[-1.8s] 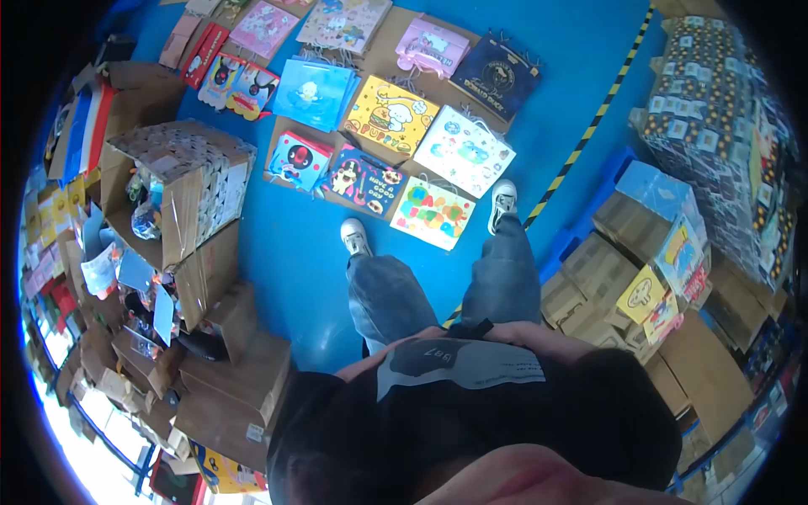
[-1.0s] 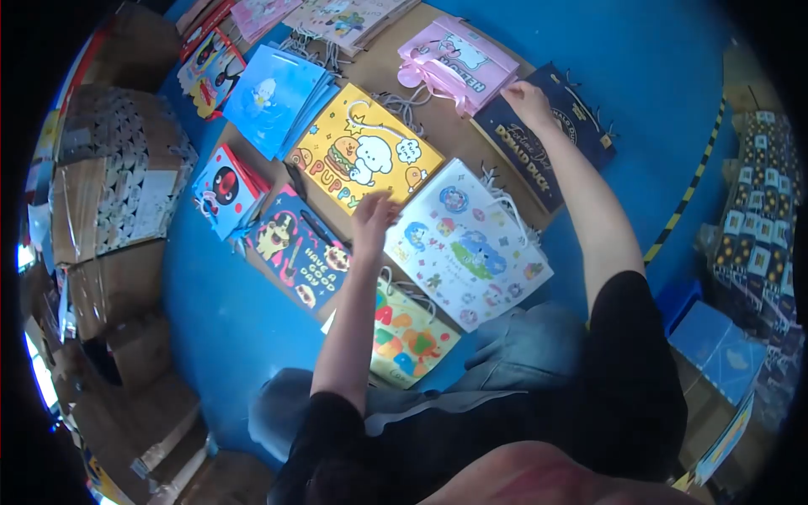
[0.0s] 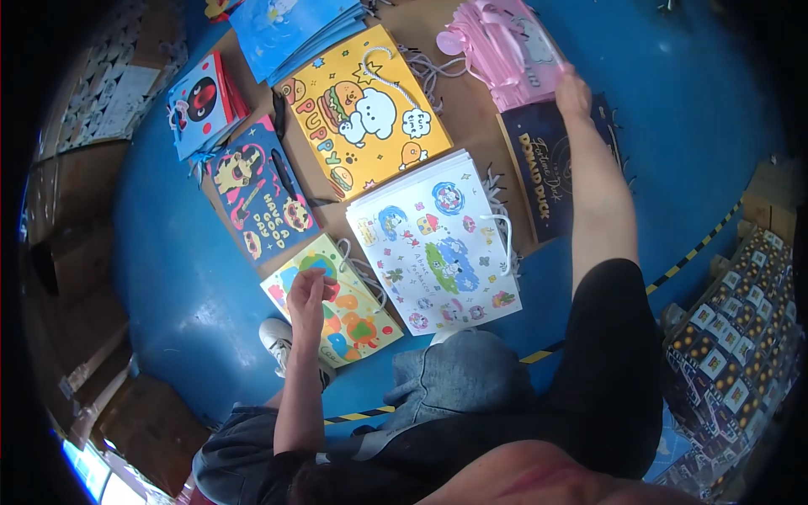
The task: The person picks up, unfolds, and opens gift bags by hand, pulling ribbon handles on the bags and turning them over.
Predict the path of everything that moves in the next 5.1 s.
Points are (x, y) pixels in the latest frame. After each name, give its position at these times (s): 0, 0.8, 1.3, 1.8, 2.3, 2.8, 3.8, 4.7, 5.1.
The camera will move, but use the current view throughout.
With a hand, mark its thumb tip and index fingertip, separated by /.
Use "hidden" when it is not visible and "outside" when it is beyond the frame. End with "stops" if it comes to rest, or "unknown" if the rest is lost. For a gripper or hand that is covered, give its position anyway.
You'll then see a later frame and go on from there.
pink Hello Kitty gift bag: (518, 50) (610, 63) (468, 185) (465, 212) (481, 231) (392, 172) (348, 153) (345, 151) (344, 147)
navy Donald Duck gift bag: (558, 167) (558, 167) (558, 167) (558, 167) (558, 167) (558, 167) (644, 190) (672, 205) (679, 201)
left hand: (317, 274)/(324, 271) (404, 213)/(412, 206) (471, 215)/(475, 185) (436, 242)/(444, 212) (456, 264)/(463, 216) (340, 195)/(361, 180) (298, 182)/(322, 162) (298, 182)/(323, 167) (293, 178)/(317, 160)
right hand: (563, 74)/(567, 68) (597, 122)/(577, 104) (563, 217)/(568, 191) (538, 254)/(570, 211) (548, 270)/(568, 225) (555, 227)/(575, 218) (654, 253)/(661, 247) (692, 283)/(679, 286) (688, 280)/(688, 276)

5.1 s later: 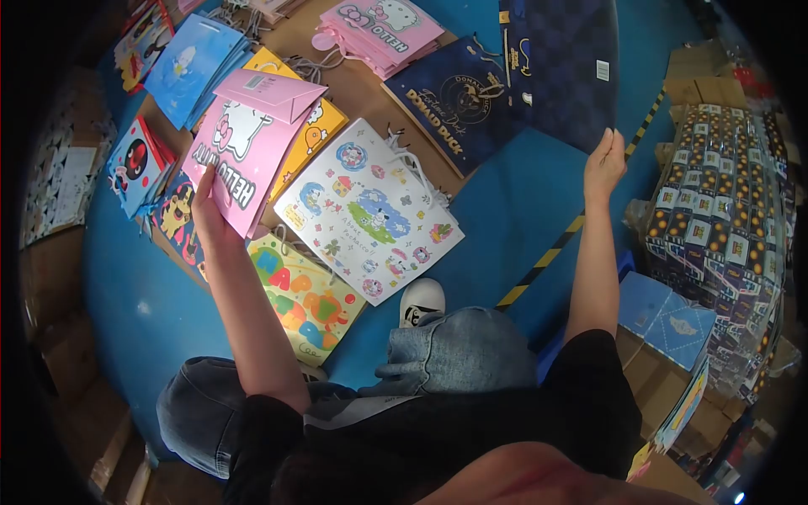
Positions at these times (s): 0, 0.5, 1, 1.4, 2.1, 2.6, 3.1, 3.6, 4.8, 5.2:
pink Hello Kitty gift bag: (250, 141) (258, 142) (257, 152) (257, 150) (257, 146) (252, 149) (258, 148) (258, 147) (252, 198) (256, 196)
navy Donald Duck gift bag: (561, 69) (471, 104) (462, 101) (467, 100) (578, 65) (529, 64) (470, 111) (469, 107) (462, 111) (462, 111)
navy Donald Duck gift bag: (454, 104) (454, 104) hidden hidden (576, 68) (526, 68) (465, 115) hidden hidden hidden
left hand: (210, 167)/(226, 150) (218, 165)/(231, 151) (218, 173)/(231, 157) (216, 172)/(230, 156) (216, 170)/(229, 154) (217, 171)/(229, 155) (219, 171)/(232, 156) (221, 170)/(233, 155) (221, 215)/(223, 208) (223, 211)/(227, 204)
right hand: (606, 129)/(606, 129) (479, 160)/(476, 143) (439, 155)/(464, 125) (457, 147)/(456, 126) (637, 100)/(641, 92) (575, 108)/(573, 92) (460, 166)/(453, 151) (456, 164)/(448, 152) (426, 35)/(447, 31) (432, 29)/(448, 26)

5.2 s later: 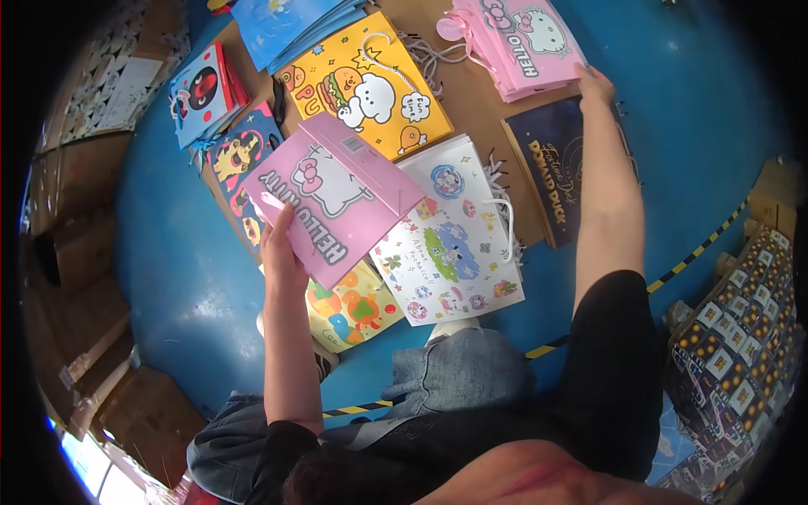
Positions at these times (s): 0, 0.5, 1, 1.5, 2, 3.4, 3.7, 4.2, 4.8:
pink Hello Kitty gift bag: (331, 196) (332, 179) (330, 173) (380, 129) (413, 133) (337, 191) (351, 180) (376, 179) (405, 126)
pink Hello Kitty gift bag: (530, 42) (660, 64) (725, 188) (500, 317) (417, 197) hidden hidden hidden hidden
pink Hello Kitty gift bag: hidden (519, 43) (519, 43) (519, 43) (519, 43) (515, 41) (537, 39) (592, 52) (465, 111)
left hand: (289, 204)/(295, 192) (307, 188)/(325, 185) (328, 187)/(355, 209) (346, 141)/(386, 139) (354, 148)/(345, 147) (303, 216)/(308, 202) (316, 204)/(323, 192) (338, 199)/(347, 186) (360, 151)/(381, 137)
right hand: (571, 64)/(586, 65) (634, 99)/(628, 93) (609, 133)/(600, 129) (603, 172)/(595, 168) (541, 208)/(521, 184) (548, 60)/(571, 59) (582, 57)/(597, 59) (609, 102)/(602, 96) (523, 180)/(514, 150)

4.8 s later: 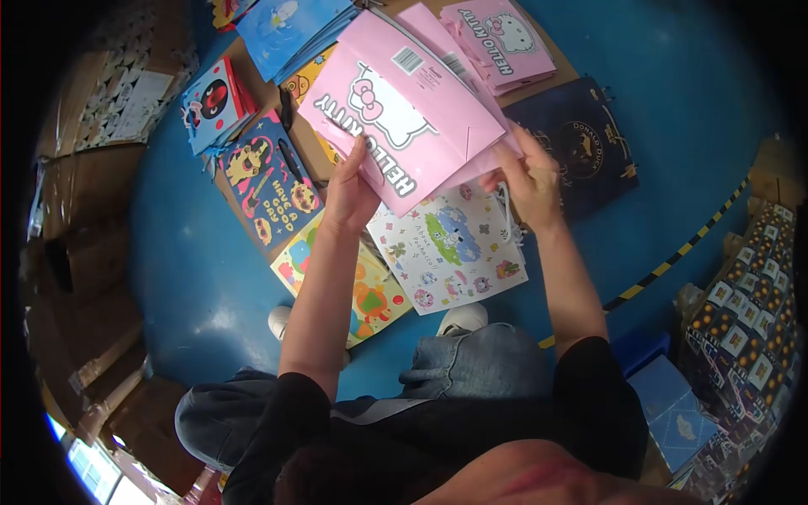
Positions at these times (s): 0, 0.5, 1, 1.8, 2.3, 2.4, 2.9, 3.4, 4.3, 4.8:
pink Hello Kitty gift bag: (398, 114) (399, 112) (347, 173) (369, 128) (371, 136) (350, 161) (360, 154) (426, 153) (321, 178) (351, 147)
pink Hello Kitty gift bag: (500, 43) (500, 43) (501, 41) (463, 56) (396, 143) (388, 164) (397, 155) hidden hidden hidden
pink Hello Kitty gift bag: hidden hidden hidden hidden (531, 53) (531, 53) (531, 53) (531, 53) (499, 43) (513, 43)
left hand: (360, 136)/(378, 125) (363, 135)/(363, 120) (314, 190)/(323, 175) (331, 156)/(352, 140) (389, 150)/(418, 136) (396, 156)/(429, 141) (396, 160)/(425, 143) (385, 157)/(362, 119) (293, 201)/(305, 188) (317, 169)/(330, 161)
right hand: (503, 144)/(494, 121) (495, 148)/(483, 125) (509, 65)/(547, 47) (538, 71)/(535, 68) (409, 240)/(412, 196) (366, 268)/(380, 206) (368, 283)/(391, 204) (479, 174)/(515, 131) (513, 67)/(550, 55) (549, 57)/(556, 57)

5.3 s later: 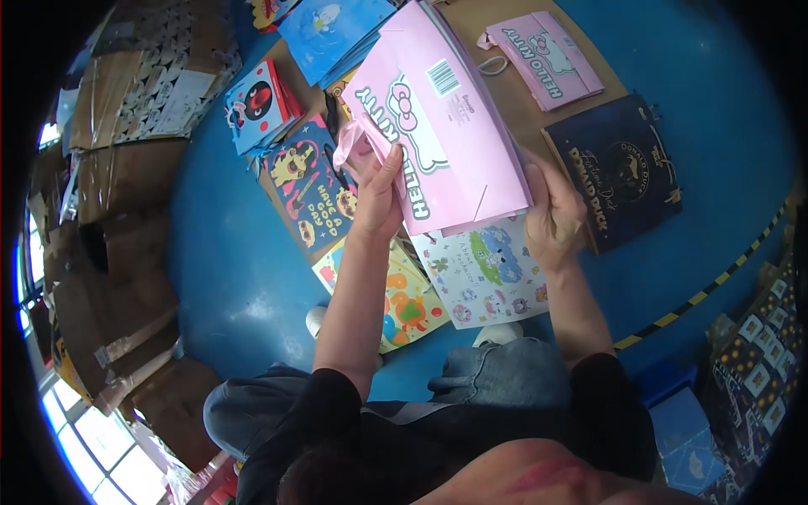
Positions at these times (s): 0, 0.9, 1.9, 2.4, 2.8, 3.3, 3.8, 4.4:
pink Hello Kitty gift bag: (436, 126) (344, 191) (332, 202) (386, 184) (402, 176) (339, 197) (377, 152) (371, 172)
pink Hello Kitty gift bag: (461, 133) (401, 193) hidden hidden hidden hidden hidden hidden
pink Hello Kitty gift bag: (547, 59) (547, 59) (545, 61) (547, 60) (505, 87) (400, 183) (430, 134) (431, 139)
left hand: (396, 147)/(412, 136) (397, 174)/(444, 156) (336, 216)/(350, 198) (362, 212)/(373, 198) (377, 196)/(393, 178) (427, 180)/(449, 162) (384, 175)/(406, 163) (357, 195)/(368, 179)
right hand: (528, 166)/(520, 144) (377, 327)/(367, 297) (581, 73)/(601, 74) (580, 73)/(599, 67) (559, 106)/(564, 88) (433, 276)/(435, 241) (472, 216)/(470, 160) (530, 94)/(552, 72)

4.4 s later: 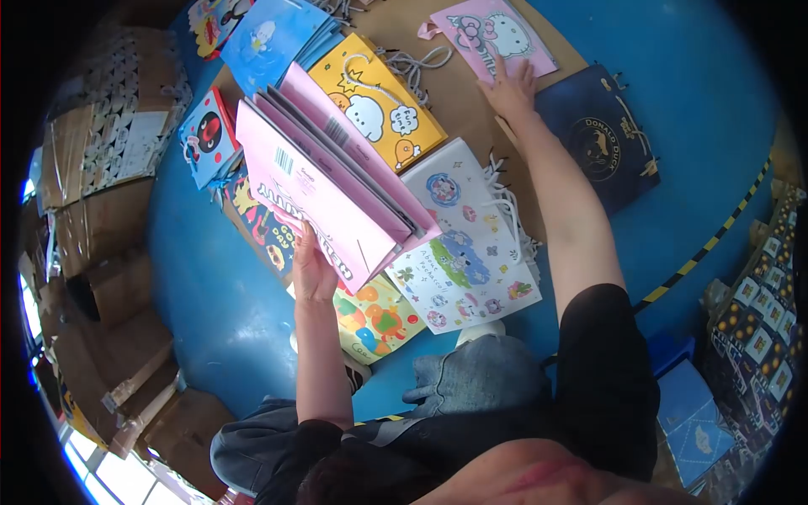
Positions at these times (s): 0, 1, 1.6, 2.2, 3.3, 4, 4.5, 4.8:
pink Hello Kitty gift bag: (316, 196) (506, 27) (506, 29) (495, 31) (495, 31) (496, 28) outside outside
left hand: (303, 224)/(314, 203) (369, 113)/(356, 103) (307, 267)/(301, 255) (297, 250)/(295, 236) (240, 204)/(243, 192) (321, 245)/(326, 235) (323, 232)/(330, 222) (337, 236)/(343, 223)
right hand: (479, 81)/(500, 54) (536, 45)/(537, 44) (529, 41)/(548, 58) (464, 110)/(475, 104) (470, 125)/(488, 129) (502, 67)/(521, 45) (580, 37)/(583, 43) (553, 33)/(559, 37)

